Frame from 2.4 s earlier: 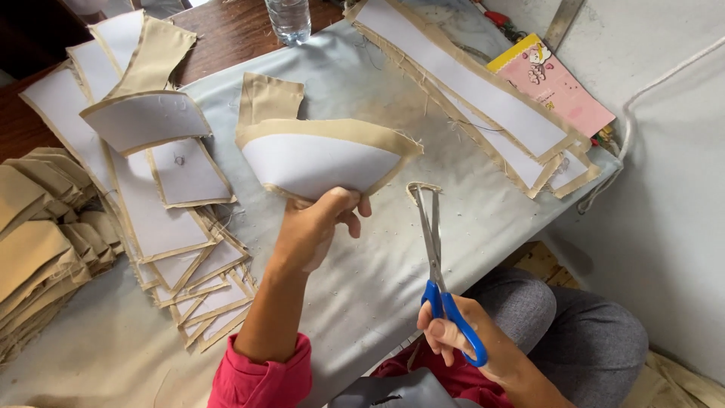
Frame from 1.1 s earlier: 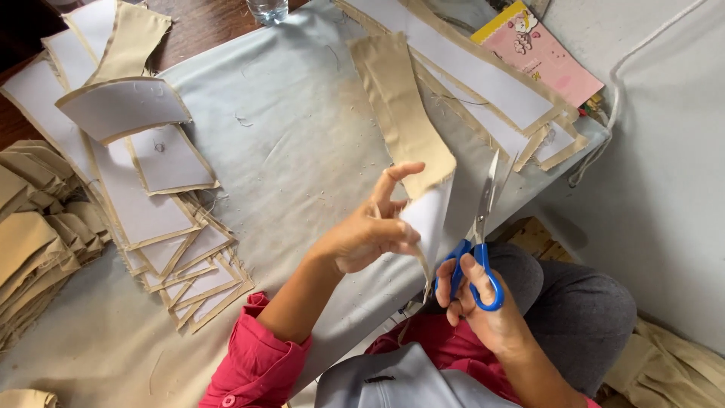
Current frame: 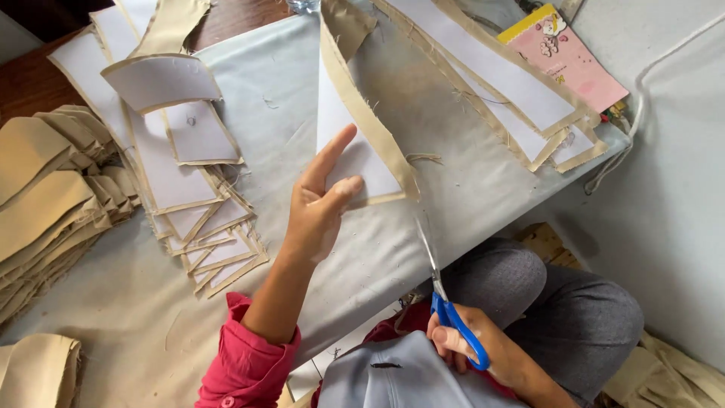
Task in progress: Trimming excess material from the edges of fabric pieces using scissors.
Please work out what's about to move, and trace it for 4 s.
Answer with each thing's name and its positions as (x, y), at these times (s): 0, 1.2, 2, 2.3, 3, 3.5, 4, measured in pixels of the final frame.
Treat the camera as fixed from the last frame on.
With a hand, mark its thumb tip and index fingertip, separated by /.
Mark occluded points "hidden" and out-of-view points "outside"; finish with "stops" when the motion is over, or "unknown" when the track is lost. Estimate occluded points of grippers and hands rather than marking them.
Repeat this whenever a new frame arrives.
blue-handled scissors: (437, 283) (429, 268) (431, 273) (432, 277) (434, 268) (431, 268) (428, 259)
beige fabric strip with white interfacing: (349, 108) (365, 112) (365, 111) (367, 114) (386, 120) (382, 119) (383, 128)
left hand: (358, 180)/(351, 132) (370, 196)/(376, 148) (368, 197)/(377, 150) (370, 200)/(381, 152) (382, 209)/(399, 162) (376, 208)/(393, 159) (385, 206)/(388, 150)
right hand: (430, 333)/(433, 343) (419, 309)/(418, 316) (420, 309)/(429, 325) (418, 312)/(447, 329) (421, 309)/(424, 316) (414, 304)/(439, 320) (414, 295)/(418, 306)

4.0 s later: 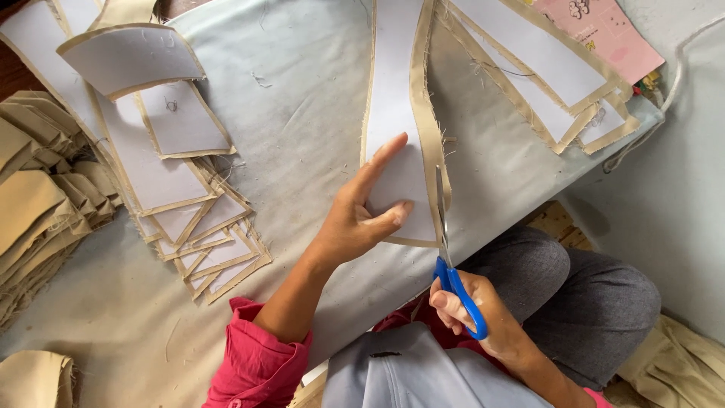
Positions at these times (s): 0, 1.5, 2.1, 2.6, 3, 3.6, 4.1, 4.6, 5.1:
beige fabric strip with white interfacing: (399, 113) (403, 134) (406, 151) (405, 155) (396, 151) (405, 173) (397, 179) (413, 197) (408, 202)
left hand: (402, 204)/(405, 139) (411, 209)/(407, 142) (413, 214)/(421, 152) (413, 214)/(410, 142) (399, 188)/(407, 161) (416, 215)/(409, 142) (403, 189)/(402, 152) (416, 220)/(412, 144) (411, 226)/(415, 148)
right hand: (431, 294)/(435, 305) (428, 288)/(434, 310) (431, 290)/(431, 308) (426, 286)/(432, 310) (421, 290)/(428, 314) (427, 285)/(431, 311) (420, 290)/(429, 316) (435, 288)/(441, 319) (440, 292)/(440, 294)

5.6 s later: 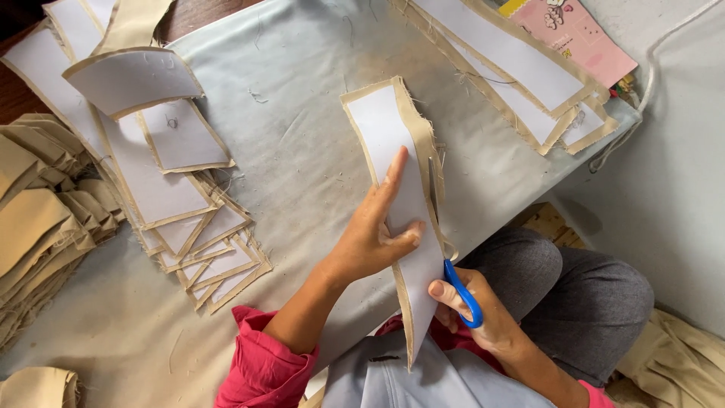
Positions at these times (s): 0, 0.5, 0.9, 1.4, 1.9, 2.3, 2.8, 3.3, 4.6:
blue-handled scissors: (445, 256) (447, 256) (444, 255) (442, 255) (440, 257) (439, 257) (429, 252) (441, 252) (440, 252)
beige fabric strip with white interfacing: (408, 215) (410, 218) (409, 221) (408, 226) (407, 227) (406, 229) (395, 239) (411, 226) (409, 226)
left hand: (411, 228)/(404, 151) (412, 234)/(413, 159) (411, 233)/(408, 156) (421, 222)/(408, 160) (406, 224)/(403, 150) (407, 222)/(399, 148) (398, 194)/(398, 162) (416, 222)/(408, 154) (411, 219)/(408, 155)
right hand: (430, 284)/(440, 303) (433, 290)/(429, 302) (430, 287)/(442, 308) (425, 289)/(440, 309) (427, 289)/(443, 307) (421, 286)/(435, 306) (415, 290)/(435, 312) (424, 282)/(434, 306) (419, 282)/(435, 316)

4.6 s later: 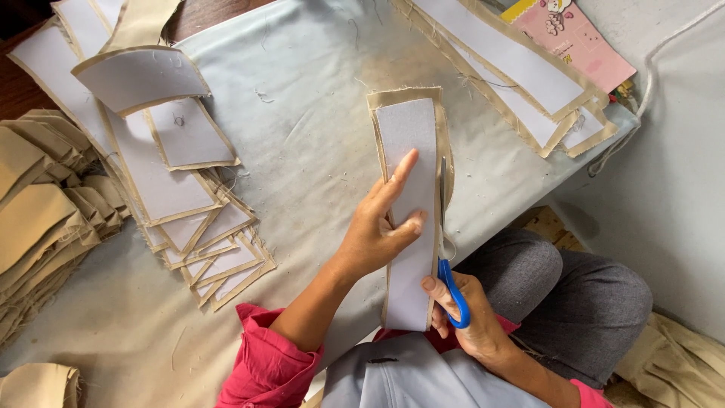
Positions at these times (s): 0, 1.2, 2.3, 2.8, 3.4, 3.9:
blue-handled scissors: (443, 252) (442, 256) (457, 243) (458, 243) (459, 243) (466, 236)
beige fabric strip with white interfacing: (413, 224) (413, 231) (429, 234) (433, 237) (433, 239) (436, 242)
left hand: (415, 218)/(413, 154) (403, 215)/(410, 149) (417, 231)/(433, 171) (421, 235)/(441, 176) (422, 234)/(441, 176) (426, 242)/(450, 188)
right hand: (422, 280)/(437, 315) (419, 282)/(435, 316) (439, 273)/(443, 294) (437, 271)/(446, 292) (434, 271)/(444, 297) (446, 267)/(460, 296)

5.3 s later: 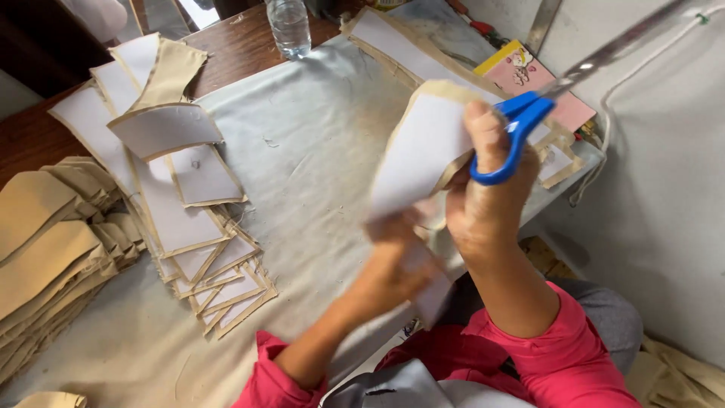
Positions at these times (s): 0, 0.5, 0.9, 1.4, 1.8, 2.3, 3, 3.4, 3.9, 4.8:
blue-handled scissors: (552, 93) (437, 164) (408, 251) (408, 257) (406, 256) (407, 255) (410, 257) (408, 255) (413, 251) (416, 250)
beige fabric strip with white interfacing: (413, 164) (284, 199) (247, 197) (256, 193) (256, 191) (257, 190) (270, 190) (269, 189) (280, 187) (286, 182)
left hand: (435, 276)/(421, 257) (383, 205)/(386, 197) (348, 187)/(348, 199) (355, 189)/(366, 191) (354, 187)/(364, 202) (355, 189)/(363, 200) (372, 202)/(371, 214) (369, 198)/(367, 214) (382, 211)/(380, 220) (391, 221)/(398, 228)
right hand: (474, 109)/(475, 125) (383, 181)/(387, 195) (396, 294)/(399, 295) (399, 298)/(404, 306) (396, 294)/(406, 307) (398, 296)/(410, 307) (401, 295)/(404, 309) (394, 292)/(405, 312) (401, 288)/(405, 307) (403, 286)/(403, 307)

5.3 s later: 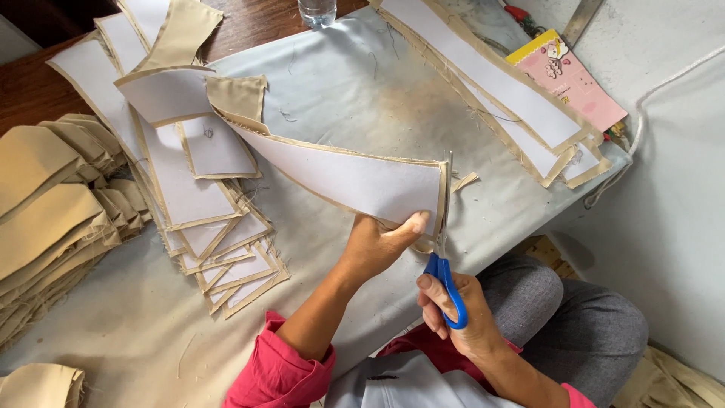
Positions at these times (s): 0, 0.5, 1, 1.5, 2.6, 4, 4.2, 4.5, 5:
blue-handled scissors: (439, 247) (429, 291) (432, 291) (431, 290) (543, 207) hidden (429, 96) (426, 238) (459, 173)
beige fabric strip with white interfacing: (314, 168) (268, 167) (265, 168) (265, 166) (328, 157) (367, 52) (311, 82) (312, 94) (371, 113)
left hand: (423, 220)/(429, 229) (375, 186)/(394, 188) (370, 192)/(389, 200) (369, 191)/(390, 201) (441, 217)/(442, 205) (344, 172)/(343, 153) (324, 155)/(328, 140) (321, 150)/(338, 150) (405, 187)/(405, 176)
right hand: (419, 278)/(422, 306) (425, 335)/(435, 346) (432, 336)/(438, 347) (427, 336)/(436, 345) (486, 240)/(476, 237) outside/(454, 13) (439, 151)/(430, 155) (415, 276)/(421, 280) (415, 212)/(418, 223)

